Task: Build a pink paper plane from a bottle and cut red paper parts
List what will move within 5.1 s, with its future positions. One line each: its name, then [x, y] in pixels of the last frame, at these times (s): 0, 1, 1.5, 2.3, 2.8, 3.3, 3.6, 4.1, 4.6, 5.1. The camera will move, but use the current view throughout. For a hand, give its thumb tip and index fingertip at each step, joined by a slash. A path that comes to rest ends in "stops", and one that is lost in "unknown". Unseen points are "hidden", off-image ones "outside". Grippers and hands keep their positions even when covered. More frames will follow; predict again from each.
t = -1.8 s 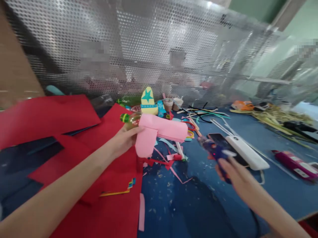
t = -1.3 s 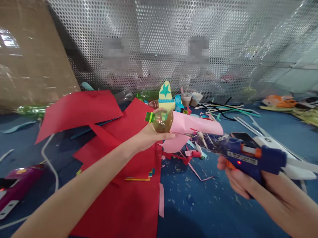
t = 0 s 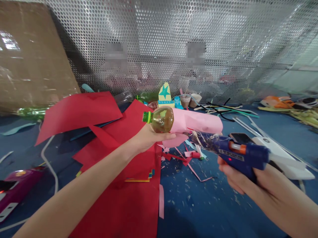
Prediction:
plastic bottle wrapped in pink paper: [181, 122] [180, 120] [179, 119] [180, 119] [179, 119] [167, 111] [166, 111] [181, 125] [183, 127] [182, 128]
blue hot glue gun: [237, 152] [237, 151] [244, 148] [244, 147] [248, 147] [242, 156] [220, 164] [228, 171] stops
left hand: [177, 138]/[177, 125] [175, 136]/[175, 120] [176, 134]/[174, 119] [175, 133]/[173, 120] [174, 132]/[174, 121] [165, 118]/[160, 107] [163, 117]/[159, 107] [180, 139]/[179, 124] stops
right hand: [222, 168]/[223, 177] [232, 172]/[226, 173] [233, 164]/[231, 172] [230, 163]/[224, 166] [233, 162]/[226, 165] [237, 167]/[237, 156] [216, 169]/[220, 160] [190, 141]/[191, 125] [194, 138]/[193, 123] [192, 138]/[192, 124]

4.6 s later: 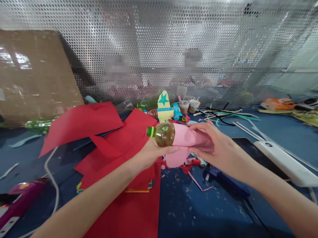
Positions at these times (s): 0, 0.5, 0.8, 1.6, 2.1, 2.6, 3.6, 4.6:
plastic bottle wrapped in pink paper: [180, 136] [180, 136] [179, 135] [179, 135] [166, 127] [159, 126] [145, 173] [154, 152]
red paper strip: [176, 166] [176, 166] [176, 166] [176, 166] [176, 166] [175, 165] [189, 144] [183, 162]
left hand: [180, 150]/[177, 129] [179, 149]/[177, 129] [180, 148]/[179, 132] [175, 139]/[174, 131] [154, 122]/[158, 124] [150, 124]/[149, 122] [158, 133]/[162, 138] [147, 171]/[158, 146]
right hand: [191, 146]/[189, 131] [189, 146]/[188, 132] [189, 144]/[187, 131] [190, 145]/[188, 128] [204, 125]/[203, 124] [181, 170]/[181, 172] [188, 143]/[190, 144] [182, 161]/[183, 153]

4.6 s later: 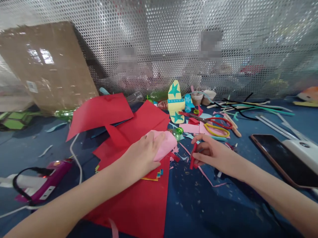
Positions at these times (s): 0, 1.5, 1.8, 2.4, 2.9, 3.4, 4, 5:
plastic bottle wrapped in pink paper: [163, 143] [173, 149] [175, 155] [175, 151] [175, 152] [174, 151] [174, 152] [171, 143]
red paper strip: [193, 156] [198, 171] [194, 177] [191, 174] stops
left hand: [156, 161]/[167, 138] [165, 168]/[170, 156] [167, 172]/[168, 150] [169, 162]/[165, 146] [169, 159]/[163, 145] [169, 151]/[171, 144] [172, 153]/[173, 149] [163, 147]/[160, 134]
right hand: [192, 155]/[194, 146] [197, 169]/[196, 169] [194, 180]/[192, 183] [185, 152]/[185, 138] [185, 152]/[185, 138] [184, 148]/[176, 142] [184, 149]/[175, 142] [196, 154]/[197, 156]

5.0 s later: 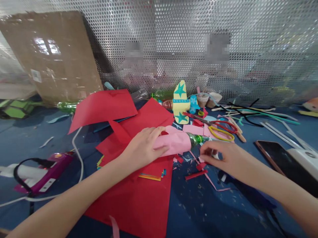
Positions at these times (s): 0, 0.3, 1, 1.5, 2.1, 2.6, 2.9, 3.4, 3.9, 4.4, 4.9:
plastic bottle wrapped in pink paper: [176, 143] [176, 142] [166, 130] [160, 131] stops
red paper strip: [196, 175] [194, 176] [232, 124] [227, 128] [233, 127] [231, 125] [230, 125] [230, 125] [217, 133] [192, 159] [187, 165]
pink paper wing: [201, 131] [201, 131] [201, 131] [201, 131] [201, 131] [208, 132] [208, 131] [209, 130] [196, 187] [189, 190] [191, 197]
left hand: [168, 146]/[166, 133] [173, 151]/[170, 137] [156, 136]/[163, 126] [184, 147]/[183, 140] [199, 129]/[200, 127] [209, 134]/[208, 128] [208, 133]/[207, 128] [208, 123]/[211, 127] [194, 169]/[200, 157] [193, 177]/[189, 172] [194, 186]/[190, 157]
right hand: [201, 156]/[202, 158] [201, 173]/[199, 179] [234, 129]/[229, 126] [229, 131]/[221, 130] [232, 130]/[225, 130] [235, 128]/[229, 127] [233, 129]/[227, 129] [233, 130]/[228, 129] [224, 137]/[211, 134] [201, 160]/[196, 160] [196, 167]/[194, 167]

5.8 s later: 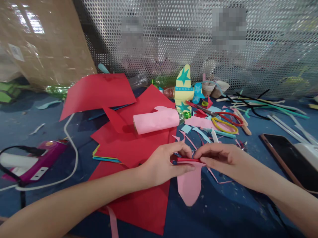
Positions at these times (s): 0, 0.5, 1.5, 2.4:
red paper strip: [189, 160] [188, 157] [191, 150] hidden
pink paper wing: [189, 182] [190, 182] [191, 169] [191, 169]
left hand: [195, 167]/[190, 161] [193, 163]/[191, 159] [188, 152]/[190, 151] [185, 154]/[191, 158]
right hand: [199, 158]/[194, 161] [196, 162]/[192, 160] [200, 150]/[201, 154] [201, 151]/[202, 152]

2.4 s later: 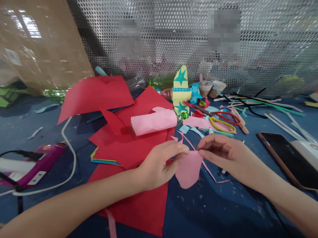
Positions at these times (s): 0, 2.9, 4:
pink paper wing: [188, 169] [194, 164] [194, 170]
scissors with red and yellow handles: [216, 118] [222, 176] [218, 177]
left hand: [183, 154]/[188, 159] [182, 143]/[182, 150] [186, 148]/[185, 156]
right hand: [198, 151]/[199, 152] [219, 201]/[200, 169] [222, 209]/[200, 177]

